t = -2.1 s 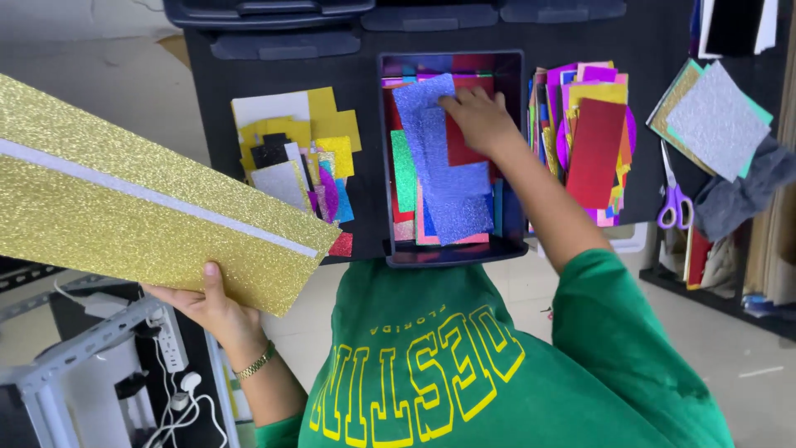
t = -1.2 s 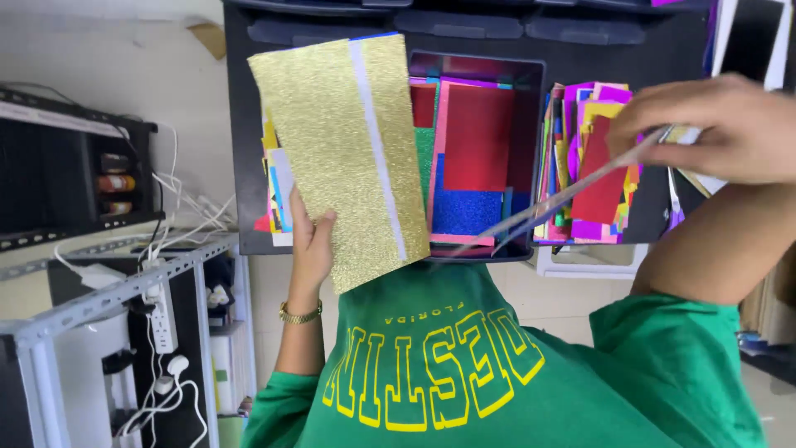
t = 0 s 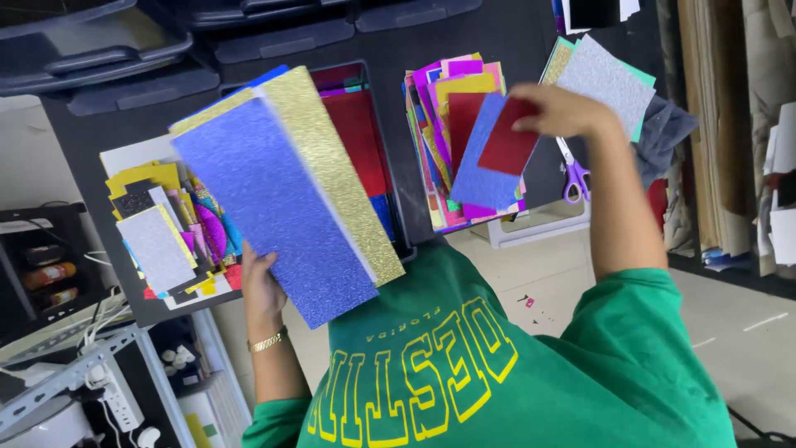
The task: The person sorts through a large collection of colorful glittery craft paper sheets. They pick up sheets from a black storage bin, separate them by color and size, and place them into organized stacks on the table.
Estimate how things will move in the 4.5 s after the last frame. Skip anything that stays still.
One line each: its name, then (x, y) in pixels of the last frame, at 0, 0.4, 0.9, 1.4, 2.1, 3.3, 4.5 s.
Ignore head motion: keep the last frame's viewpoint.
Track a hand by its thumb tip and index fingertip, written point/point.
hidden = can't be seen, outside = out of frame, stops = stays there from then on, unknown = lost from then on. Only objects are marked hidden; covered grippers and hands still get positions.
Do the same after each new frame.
long gold glitter sheets: (321, 168) (324, 170) (401, 193) (328, 195) (138, 272) (232, 234) (235, 236)
long light-blue glitter sheet: (274, 209) (285, 207) (354, 214) (278, 218) (119, 299) (177, 260) (182, 265)
small red and blue paper pieces: (500, 147) (470, 139) (450, 158) stops
red foil sheet: (358, 139) (358, 139) hidden hidden (325, 161) (329, 163) (338, 119)
pink glitter sheet: (74, 279) (74, 279) (74, 279) (74, 279) (74, 279) (130, 205) outside
dark-blue glitter square: (383, 218) (383, 218) (383, 218) (383, 218) (383, 218) (383, 218) (340, 199)
left hand: (276, 258)/(259, 223) (286, 252)/(255, 220) (344, 224)/(326, 197) (285, 255)/(259, 219) (142, 332)/(104, 311) (190, 294)/(144, 267) (190, 296)/(155, 271)
right hand: (516, 124)/(509, 118) (456, 123)/(456, 90) (395, 48)/(323, 48) (349, 88)/(323, 81) (301, 191)/(327, 142) (298, 177)/(324, 121) (316, 143)/(308, 114)

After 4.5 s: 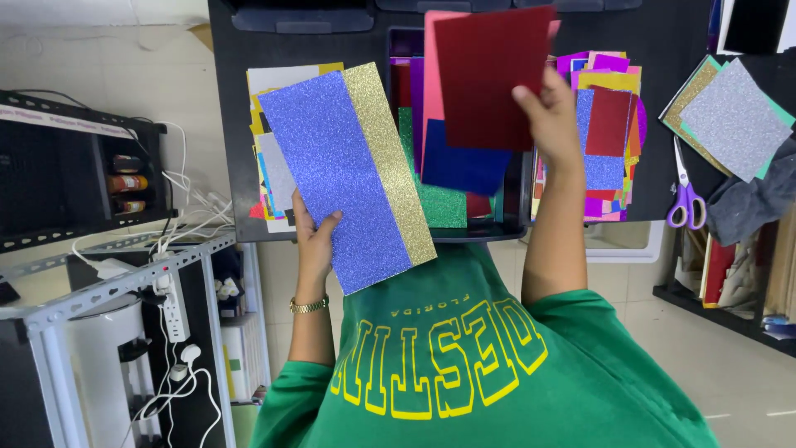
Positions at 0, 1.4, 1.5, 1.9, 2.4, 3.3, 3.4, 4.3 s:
long gold glitter sheets: (389, 165) (430, 221) (431, 225) (448, 233) (470, 242) (427, 136) (444, 136) (335, 132)
long light-blue glitter sheet: (336, 180) (365, 181) (366, 181) (391, 185) (402, 189) (351, 132) (365, 123) (221, 126)
red foil sheet: (493, 81) (591, 54) (573, 55) (459, 126) (490, 115) (397, 217) (405, 214) (310, 204)
pink glitter sheet: (434, 93) (466, 151) (459, 159) (464, 271) (456, 270) (407, 123) (432, 114) (292, 100)
dark-blue glitter square: (464, 162) hidden hidden hidden hidden (472, 130) (472, 130) (465, 116)
left hand: (336, 212)/(310, 180) (333, 212)/(330, 183) (334, 212)/(332, 183) (349, 206)/(354, 179) (388, 209)/(370, 176) (381, 216)/(340, 188) (390, 218)/(351, 189) (294, 219)/(242, 203)
right hand: (513, 88)/(516, 56) (600, 77)/(637, 47) (582, 77)/(608, 47) (469, 128)/(470, 98) (496, 139)/(519, 127) (427, 183)/(452, 139) (427, 182)/(440, 147) (487, 109)/(488, 96)

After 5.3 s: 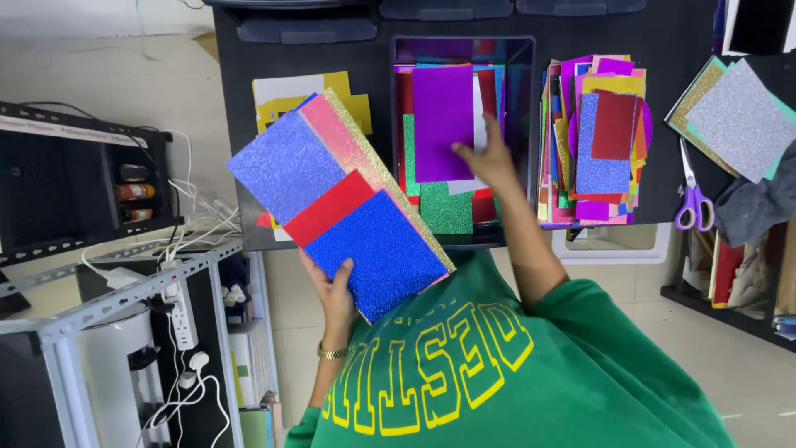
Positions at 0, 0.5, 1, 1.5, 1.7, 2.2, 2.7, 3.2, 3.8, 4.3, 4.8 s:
long gold glitter sheets: (386, 180) (385, 188) (382, 134) (420, 145) (426, 99) (441, 124) (324, 167) (362, 164) (361, 167) (379, 159) (399, 156)
long light-blue glitter sheet: (289, 168) (287, 172) (304, 143) (328, 122) (344, 123) (347, 128) (202, 153) (239, 146) (242, 147) (253, 135) (281, 119)
red foil sheet: (330, 209) (326, 214) (340, 186) (328, 204) (339, 203) (318, 196) (295, 189) (328, 182) (328, 182) (343, 173) (364, 166)
pink glitter sheet: (342, 137) (338, 148) (358, 121) (391, 115) (405, 101) (419, 107) (277, 135) (322, 135) (323, 137) (342, 125) (367, 122)
dark-blue glitter square: (377, 253) (374, 258) (370, 235) (430, 213) (453, 252) (459, 267) (357, 242) (381, 237) (379, 237) (389, 229) (404, 227)
purple sheet with silver sheet behind: (444, 124) (451, 116) (444, 138) (361, 221) (376, 238) (386, 259) (309, 250) (325, 243) (323, 244) (329, 235) (351, 226)
green glitter sheets: (443, 205) (443, 205) (443, 205) (443, 205) (443, 205) (443, 205) (448, 152) (426, 149) stops
large red foil sheets: (486, 93) (486, 93) (486, 93) (486, 93) (486, 93) (486, 93) (486, 93) (486, 93) (478, 148) (508, 121) (666, 129)
left hand: (348, 257)/(294, 242) (347, 262)/(299, 247) (353, 236)/(311, 216) (377, 242)/(333, 214) (390, 252)/(347, 217) (393, 248)/(351, 208) (299, 264)/(282, 247) (319, 262)/(299, 245) (318, 261)/(299, 246) (324, 253)/(302, 235) (339, 248)/(313, 215)
right hand: (448, 145)/(477, 114) (449, 160)/(485, 105) (470, 181)/(488, 150) (408, 257)/(420, 192) (397, 201)/(410, 134) (373, 233)/(357, 188) (444, 180)/(470, 128) (436, 152)/(470, 122) (473, 142)/(500, 114) (545, 137)/(555, 117) (690, 182)/(720, 157)

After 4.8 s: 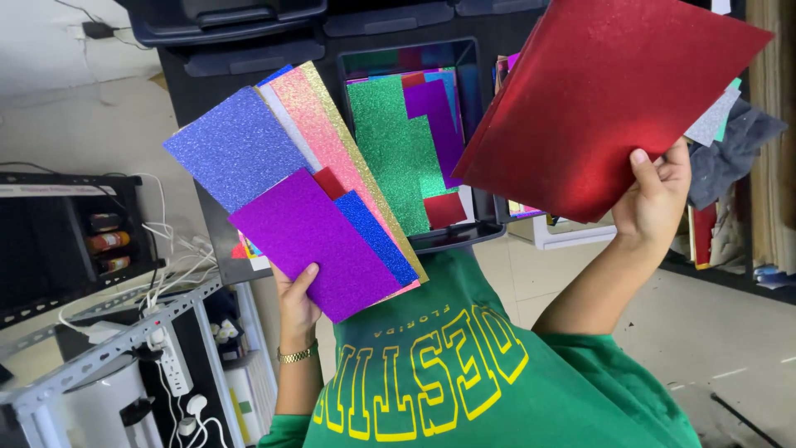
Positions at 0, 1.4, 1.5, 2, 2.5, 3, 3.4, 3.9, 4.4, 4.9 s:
long gold glitter sheets: (361, 168) (504, 168) (536, 166) outside outside outside outside (785, 2) (781, 6) outside
long light-blue glitter sheet: (236, 149) (409, 113) (445, 106) (711, 25) outside outside outside outside outside outside
red foil sheet: (328, 183) (460, 172) (484, 172) (673, 98) (793, 135) outside (783, 14) (709, 19) (709, 28) outside
pink glitter sheet: (323, 139) (467, 129) (490, 127) (666, 60) (792, 114) outside outside (732, 16) (734, 24) (795, 20)
dark-blue glitter square: (376, 236) (496, 231) (534, 227) outside outside outside outside outside (754, 12) outside
purple sheet with silver sheet behind: (315, 245) (401, 226) (416, 223) (558, 171) (667, 188) (752, 92) (669, 29) (606, 44) (613, 54) (633, 45)
large red foil sheets: (603, 106) (532, 192) (569, 189) outside outside outside outside (793, 8) (784, 20) outside
left hand: (314, 268)/(284, 239) (388, 238)/(383, 220) (403, 233)/(397, 215) (537, 182)/(530, 175) (686, 190)/(658, 164) (624, 90)/(613, 56) (605, 98)/(592, 65) (599, 97)/(582, 65) (590, 105)/(547, 72) (593, 103)/(546, 77)
right hand: (635, 153)/(658, 126) (477, 239)/(487, 190) (513, 241)/(509, 196) (750, 180)/(664, 154) (680, 208)/(679, 185) (749, 134)/(766, 131) (675, 73)/(692, 75) (621, 92)/(637, 89) (629, 99)/(643, 97) (680, 86)/(694, 89)

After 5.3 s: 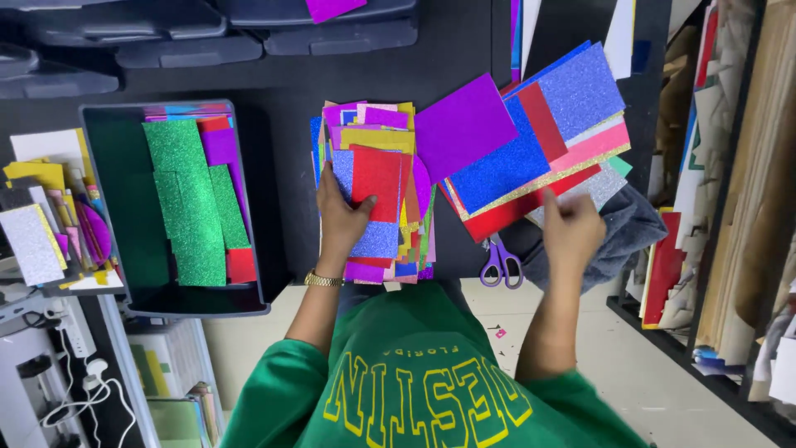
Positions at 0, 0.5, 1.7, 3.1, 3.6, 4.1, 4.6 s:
long light-blue glitter sheet: (580, 97) (580, 97) (580, 97) (580, 97) (580, 97) (580, 97) (585, 117)
small red and blue paper pieces: (372, 195) (372, 195) (362, 199) (287, 260) (331, 272) hidden hidden
pink glitter sheet: (591, 148) (591, 148) (591, 148) (591, 148) (591, 148) (591, 148) (611, 157)
dark-blue glitter square: (498, 164) (498, 164) (498, 164) (498, 164) (498, 164) (498, 164) (473, 148)
purple sheet with silver sheet behind: (465, 127) (497, 132) (528, 179) (528, 179) (528, 179) (528, 179) (528, 173)
large red foil sheets: (529, 204) (529, 204) (529, 204) (529, 204) (529, 204) (529, 204) (466, 244)
stack of multicolored paper scraps: (373, 192) (373, 192) (369, 195) (297, 238) (347, 256) (334, 240) (239, 242)
left hand: (378, 200)/(330, 164) (371, 196)/(325, 163) (363, 209)/(324, 181) (291, 277)/(274, 222) (342, 293)/(337, 242) (338, 266)/(342, 208) (181, 236)/(205, 163)
right hand: (543, 191)/(560, 205) (536, 105)/(547, 71) (391, 200)/(406, 180) (325, 294)/(346, 248) (336, 342)/(381, 252) (523, 225)/(534, 222) (509, 178)/(511, 190)

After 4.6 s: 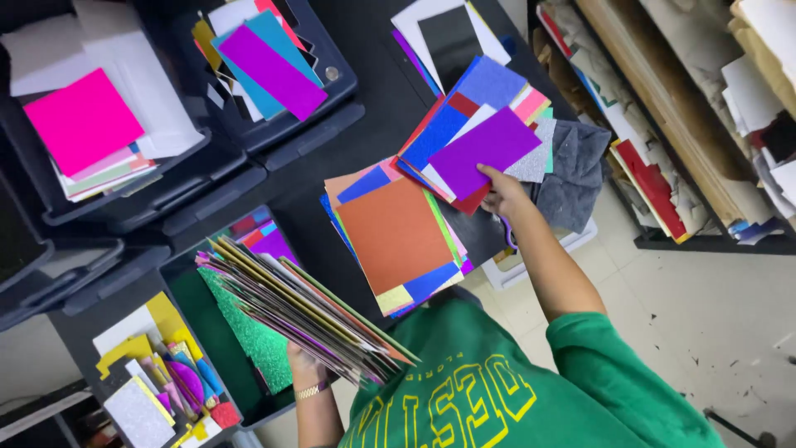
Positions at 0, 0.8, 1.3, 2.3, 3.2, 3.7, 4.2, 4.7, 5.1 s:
long gold glitter sheets: hidden (418, 144) (397, 170) (397, 170) (397, 170) (390, 176) hidden hidden hidden
long light-blue glitter sheet: (491, 85) (356, 170) (346, 191) (346, 191) (346, 191) (343, 203) (336, 202) (340, 216) (343, 227)
red foil sheet: (463, 105) (361, 204) (351, 226) (351, 226) (351, 226) (350, 238) (344, 254) hidden hidden
pink glitter sheet: (530, 106) (403, 148) (385, 173) (385, 173) (385, 173) (380, 181) (388, 158) (391, 169) (393, 177)
dark-blue glitter square: (434, 136) (372, 246) (367, 264) (367, 264) (367, 264) (374, 278) (367, 285) (357, 272) (349, 262)
purple sheet with silver sheet behind: (485, 152) (424, 214) (403, 230) (398, 243) (398, 243) (404, 244) (401, 235) (384, 235) (387, 219)
large red foil sheets: (470, 202) (449, 263) (413, 195) (413, 195) (413, 195) hidden hidden hidden hidden
stack of multicolored paper scraps: (305, 311) (261, 326) (259, 339) (500, 177) (490, 180) stops
paper stack with orange-brown top sheet: (396, 234) (396, 234) (396, 234) (396, 234) (396, 234) (338, 267) (304, 267) (361, 233) (340, 205)
left hand: (265, 308)/(258, 253) (262, 360)/(247, 316) (274, 361)/(257, 328) (505, 186)/(456, 165) (374, 263)/(341, 273) (373, 268)/(356, 265) (366, 280)/(345, 278) (354, 264)/(305, 263) (350, 271)/(312, 258)
right hand: (475, 163)/(483, 175) (424, 235)/(425, 217) (415, 246)/(422, 203) (522, 193)/(546, 170) (406, 260)/(414, 225) (410, 252)/(417, 226) (403, 243)/(403, 218) (392, 229)/(397, 190) (381, 231)/(403, 175)

